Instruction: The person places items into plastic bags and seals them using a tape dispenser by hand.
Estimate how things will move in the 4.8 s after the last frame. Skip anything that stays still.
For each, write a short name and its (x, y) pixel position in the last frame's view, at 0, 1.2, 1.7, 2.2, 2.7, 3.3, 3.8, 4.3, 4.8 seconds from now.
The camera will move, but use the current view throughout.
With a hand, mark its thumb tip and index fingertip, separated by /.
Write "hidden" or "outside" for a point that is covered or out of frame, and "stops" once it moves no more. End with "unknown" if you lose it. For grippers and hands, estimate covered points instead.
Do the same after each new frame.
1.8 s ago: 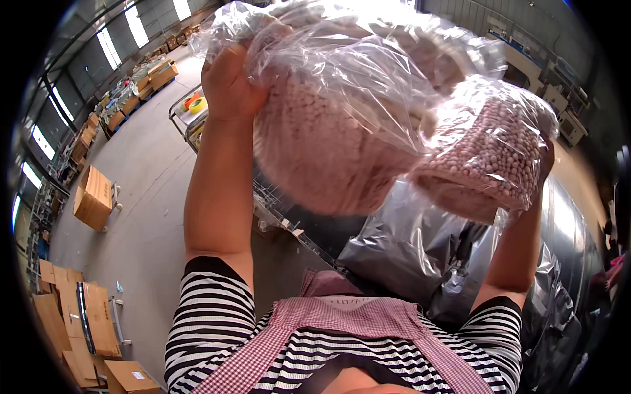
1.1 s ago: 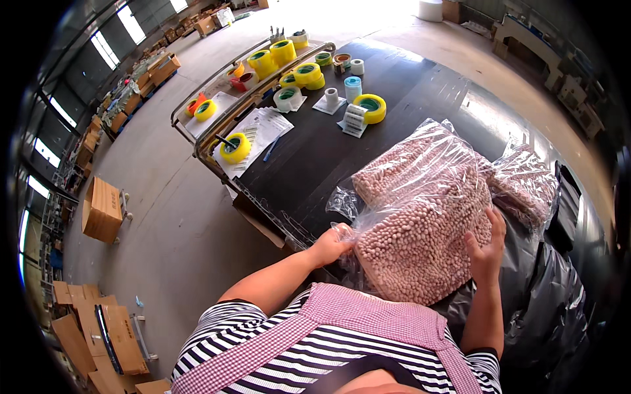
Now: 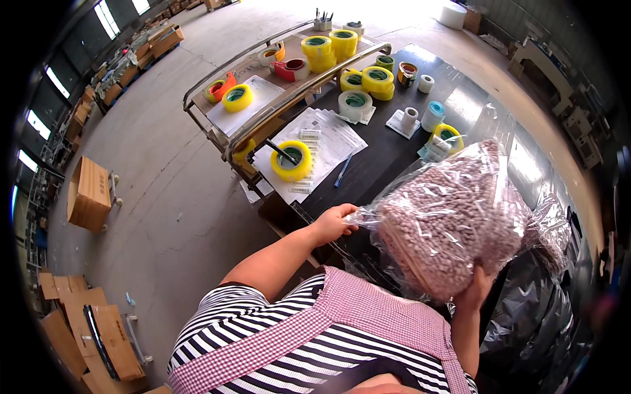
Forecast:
pink chenille mat in clear bag: (444, 225) (428, 239) (417, 212) (417, 212) (413, 213) (418, 212) (409, 222) (411, 230) (423, 243)
red tape dispenser with clear tape: (292, 69) (291, 72) (313, 35) (466, 295) (465, 309) stops
left hand: (358, 217)/(362, 215) (301, 85)/(292, 74) (289, 58)/(299, 46) (381, 244)/(415, 231) (342, 228)/(346, 200) (346, 209)/(348, 207) (345, 272)/(353, 273) (379, 174)/(382, 158) (361, 269)/(373, 234)
right hand: (478, 262)/(484, 246) (436, 298)/(447, 292) (434, 239)/(440, 227) (463, 301)/(462, 288) (455, 301)/(472, 299) (413, 287)/(419, 286) (434, 269)/(449, 261) (454, 272)/(472, 263) (428, 279)/(464, 274)

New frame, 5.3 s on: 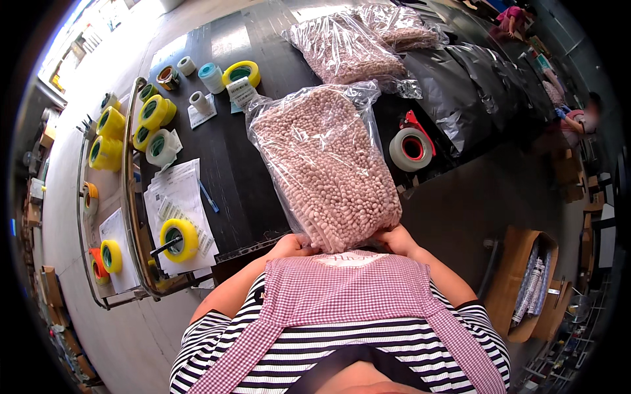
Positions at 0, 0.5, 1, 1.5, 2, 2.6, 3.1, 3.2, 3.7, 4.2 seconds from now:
pink chenille mat in clear bag: (327, 169) (321, 161) (304, 167) (297, 175) (287, 175) (293, 160) (307, 157) stops
left hand: (317, 250)/(316, 247) (293, 250)/(302, 256) (295, 242)/(284, 237) (304, 239)/(299, 232) (270, 239)/(282, 227) (269, 254)/(280, 255) (306, 228)/(310, 225) (304, 235)/(308, 237) (280, 281)/(257, 268) (294, 243)/(300, 247)
right hand: (372, 233)/(370, 226) (398, 218)/(397, 216) (354, 203)/(358, 194) (357, 231)/(357, 224) (351, 228)/(347, 223) (342, 201)/(343, 209) (358, 193)/(361, 178) (373, 191)/(375, 180) (431, 203)/(424, 193) (399, 192)/(392, 200)

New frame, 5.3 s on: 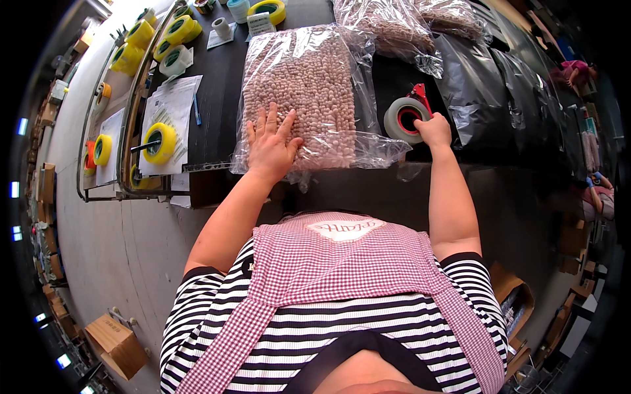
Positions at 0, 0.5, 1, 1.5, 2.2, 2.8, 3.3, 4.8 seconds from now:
red tape dispenser with clear tape: (409, 118) (322, 140) (298, 134) (295, 137) (341, 139) (333, 139) (339, 136) (434, 128)
left hand: (298, 139)/(293, 112) (297, 142)/(289, 117) (264, 122)/(279, 129) (255, 139)/(257, 141) (230, 152)/(236, 154) (240, 156)/(229, 144) (309, 159)/(301, 123) (301, 163)/(292, 125)
right hand: (416, 123)/(429, 121) (351, 155)/(340, 119) (326, 151)/(313, 120) (330, 158)/(300, 114) (371, 159)/(343, 115) (359, 159)/(338, 117) (368, 155)/(331, 126) (443, 119)/(439, 118)

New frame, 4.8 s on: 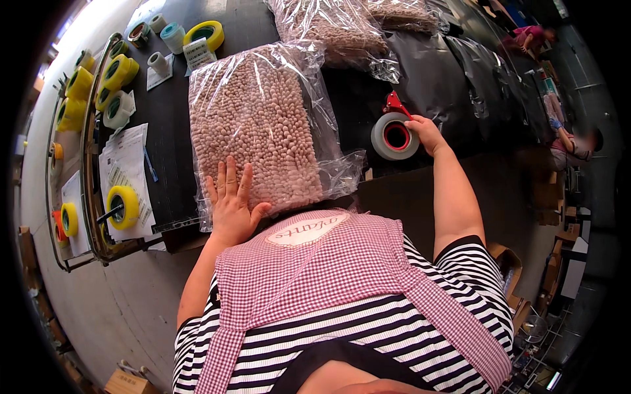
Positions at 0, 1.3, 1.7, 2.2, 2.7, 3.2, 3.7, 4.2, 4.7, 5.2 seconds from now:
pink chenille mat in clear bag: (256, 133) (241, 161) (243, 133) (241, 139) (241, 139) (239, 137) (238, 136) (234, 137) (234, 132) (229, 132)
left hand: (268, 203)/(250, 166) (210, 225)/(201, 212) (196, 221)/(195, 213) (176, 240)/(167, 228) (172, 198)/(182, 192) (168, 185)/(176, 198) (167, 193)/(157, 183) (206, 177)/(191, 175) (208, 171)/(194, 170) (213, 155)/(199, 121)
right hand: (404, 122)/(400, 121) (335, 167)/(329, 171) (341, 177)/(338, 171) (365, 164)/(357, 148) (336, 122)/(326, 146) (327, 116)/(337, 131) (306, 148)/(313, 110) (272, 141)/(278, 133) (271, 139)/(279, 131) (236, 139)/(225, 100)

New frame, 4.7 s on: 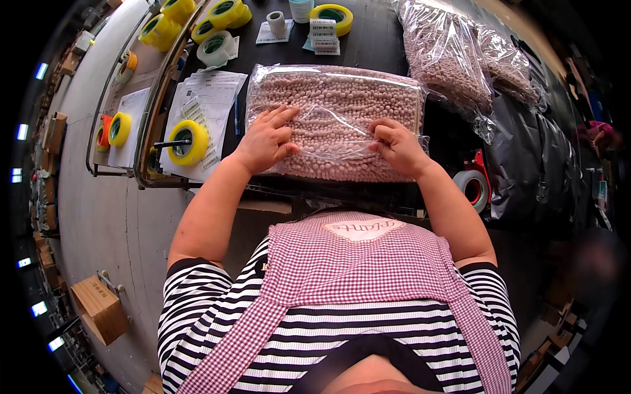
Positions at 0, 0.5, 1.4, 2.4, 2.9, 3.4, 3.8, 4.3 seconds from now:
left hand: (300, 148)/(283, 140) (313, 136)/(309, 98) (315, 144)/(316, 104) (311, 145)/(316, 97) (311, 177)/(326, 122) (314, 177)/(328, 125) (311, 171)/(321, 112) (261, 190)/(273, 185)
right hand: (371, 146)/(381, 142) (339, 132)/(342, 90) (334, 140)/(338, 99) (352, 139)/(346, 90) (357, 172)/(349, 111) (353, 172)/(349, 113) (357, 159)/(357, 104) (417, 194)/(412, 186)

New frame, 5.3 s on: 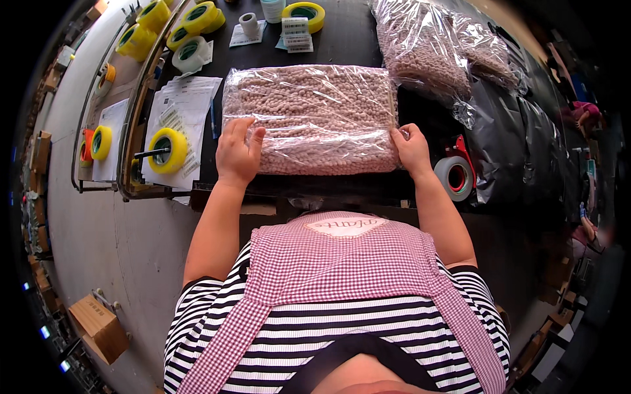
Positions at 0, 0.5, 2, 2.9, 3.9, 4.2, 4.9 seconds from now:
red tape dispenser with clear tape: (456, 175) (455, 176) (270, 140) (290, 127) (381, 127) (436, 139) (445, 139)
left hand: (264, 133)/(250, 121) (288, 135)/(258, 116) (211, 122)/(218, 124) (224, 128)/(213, 124) (274, 127)/(247, 100) unknown
right hand: (394, 130)/(399, 133) (461, 176)/(468, 164) (320, 151)/(287, 107) (324, 140)/(304, 102) (407, 147)/(377, 117) (452, 159)/(429, 131) (458, 153)/(441, 137)

